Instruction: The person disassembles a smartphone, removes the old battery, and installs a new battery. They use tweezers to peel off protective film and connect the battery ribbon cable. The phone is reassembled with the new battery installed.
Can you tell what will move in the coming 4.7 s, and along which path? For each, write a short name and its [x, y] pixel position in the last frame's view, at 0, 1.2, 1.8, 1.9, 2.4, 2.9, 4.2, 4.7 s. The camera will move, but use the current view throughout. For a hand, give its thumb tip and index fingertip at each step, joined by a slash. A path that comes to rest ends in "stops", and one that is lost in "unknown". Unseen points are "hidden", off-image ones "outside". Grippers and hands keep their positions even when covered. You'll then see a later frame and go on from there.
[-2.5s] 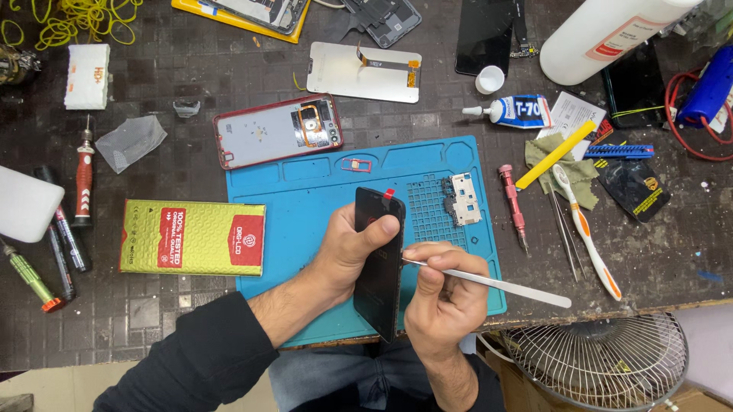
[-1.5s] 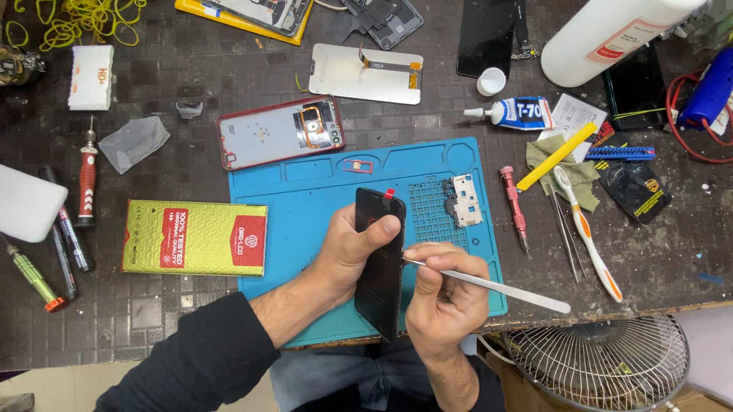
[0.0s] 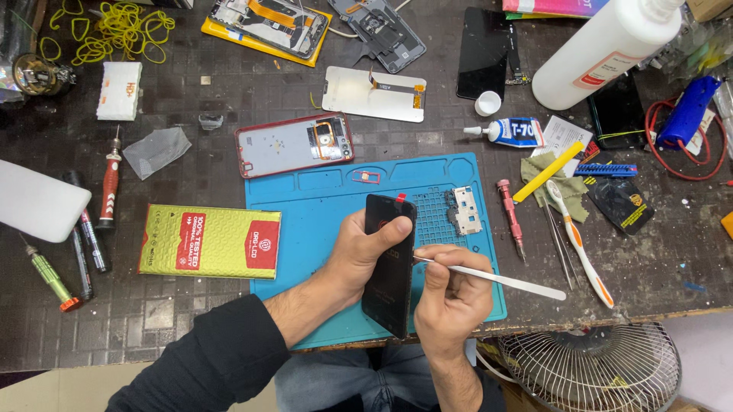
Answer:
smartphone with black screen and open back: [389, 264] [390, 226] [383, 231] [385, 231] [377, 226] [395, 263] [371, 220] [355, 211]
flat silver tweezers: [493, 277] [462, 230] [470, 234] [474, 233] [466, 220] [467, 264] [526, 258] [573, 281]
left hand: [403, 223]/[412, 220] [366, 203]/[394, 203] [388, 233]/[416, 206] [386, 233]/[424, 210] [370, 220]/[410, 202] [393, 254]/[427, 244] [361, 209]/[391, 182] [340, 196]/[380, 176]
right hand: [433, 262]/[443, 257] [405, 252]/[433, 263] [410, 256]/[437, 267] [415, 257]/[441, 268] [437, 249]/[428, 257] [437, 284]/[428, 286] [500, 277]/[497, 245] [580, 292]/[537, 273]

